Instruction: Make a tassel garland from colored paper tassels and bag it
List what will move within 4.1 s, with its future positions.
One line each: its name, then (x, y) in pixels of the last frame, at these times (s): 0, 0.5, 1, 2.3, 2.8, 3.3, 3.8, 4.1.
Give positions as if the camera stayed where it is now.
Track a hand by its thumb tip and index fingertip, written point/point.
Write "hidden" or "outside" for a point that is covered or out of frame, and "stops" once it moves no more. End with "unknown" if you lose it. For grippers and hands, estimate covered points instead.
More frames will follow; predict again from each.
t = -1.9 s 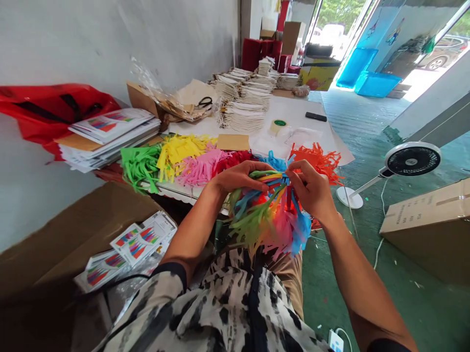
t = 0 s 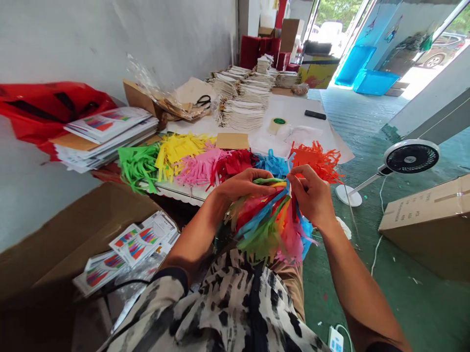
multicolored paper tassel garland with white string: (272, 215) (291, 230) (289, 253) hidden hidden (188, 126) (256, 244) (261, 277)
left hand: (280, 191)/(274, 191) (285, 214)/(297, 207) (313, 242)/(306, 237) unknown
right hand: (289, 177)/(289, 179) (306, 178)/(304, 180) (314, 184)/(310, 188) unknown

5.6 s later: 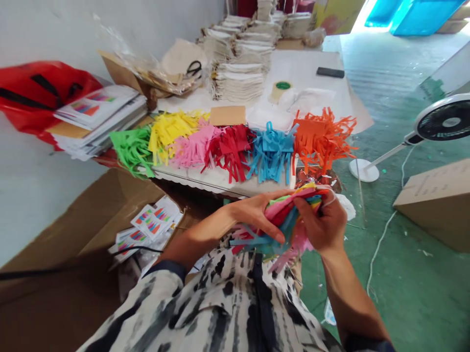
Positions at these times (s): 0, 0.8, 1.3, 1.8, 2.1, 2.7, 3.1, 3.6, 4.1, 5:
multicolored paper tassel garland with white string: (285, 217) (290, 203) (286, 204) (249, 179) (260, 170) (264, 196) (245, 168) (265, 185) (260, 189) (250, 168)
left hand: (287, 246)/(308, 195) (299, 230)/(303, 201) (298, 222)/(293, 207) (257, 169)/(254, 174) unknown
right hand: (295, 198)/(298, 195) (286, 195)/(292, 200) (290, 196)/(292, 190) (285, 212)/(284, 221) (309, 221)/(308, 226) (291, 223)/(292, 230) (275, 228)/(276, 236) (277, 225)/(281, 232) (286, 229)/(290, 237) (283, 251)/(283, 265)

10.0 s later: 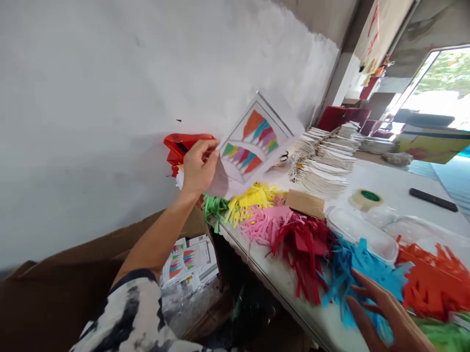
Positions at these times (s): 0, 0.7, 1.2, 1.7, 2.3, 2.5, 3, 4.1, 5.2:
white printed tassel bunting package: (253, 145) (307, 333) outside outside outside outside outside outside outside
left hand: (218, 149)/(221, 142) (302, 269)/(301, 259) (327, 302)/(321, 281) (334, 332)/(320, 308) outside/(342, 349) outside/(344, 344) outside/(349, 334) (359, 347)/(364, 330) outside/(368, 344)
right hand: (348, 301)/(352, 271) (357, 328)/(345, 308) outside/(384, 321) outside/(377, 348) outside outside outside outside outside

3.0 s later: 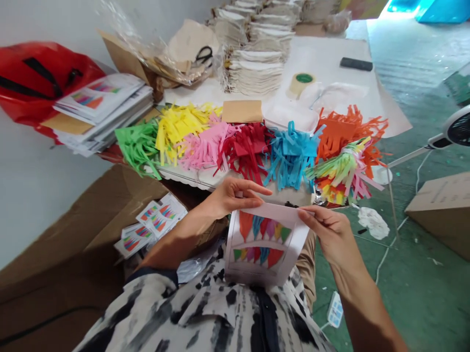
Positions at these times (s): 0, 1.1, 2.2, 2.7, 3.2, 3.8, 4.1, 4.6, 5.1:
white printed tassel bunting package: (263, 242) (269, 237) (269, 235) (270, 234) (269, 237) (333, 158) (285, 158) (306, 181) (414, 146)
left hand: (263, 204)/(269, 193) (271, 197)/(278, 186) (278, 196)/(277, 192) (276, 199)/(274, 195) (270, 200)/(269, 198) (239, 162)/(250, 153) (250, 161)/(254, 150) (274, 181)/(278, 172) (290, 195)/(280, 168)
right hand: (298, 213)/(295, 214) (303, 204)/(295, 192) (302, 204)/(291, 194) (299, 207)/(296, 203) (316, 205)/(307, 206) (431, 171)/(431, 169) (315, 201)/(319, 197) (342, 187)/(332, 182) (448, 178)/(439, 195)

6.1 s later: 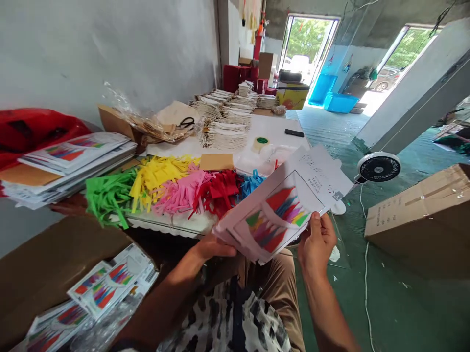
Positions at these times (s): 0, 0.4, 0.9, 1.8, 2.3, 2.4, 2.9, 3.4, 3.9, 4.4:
white printed tassel bunting package: (283, 205) (261, 227) (289, 248) (281, 232) (280, 232) (280, 232) (278, 241) (288, 246) (282, 242) (274, 235)
left hand: (234, 253)/(244, 216) (237, 224)/(250, 215) (286, 283)/(294, 229) (281, 229)/(280, 218) (284, 224)/(283, 213) (284, 224)/(282, 211) (277, 228)/(276, 216) (284, 240)/(285, 229) (282, 234)/(282, 224) (278, 227)/(276, 217)
right hand: (316, 214)/(311, 207) (290, 217)/(285, 206) (306, 250)/(284, 232) (310, 227)/(312, 225) (304, 228)/(306, 211) (305, 226)/(307, 207) (337, 235)/(318, 228) (316, 228)/(310, 221) (300, 229)/(305, 224) (297, 214)/(297, 205)

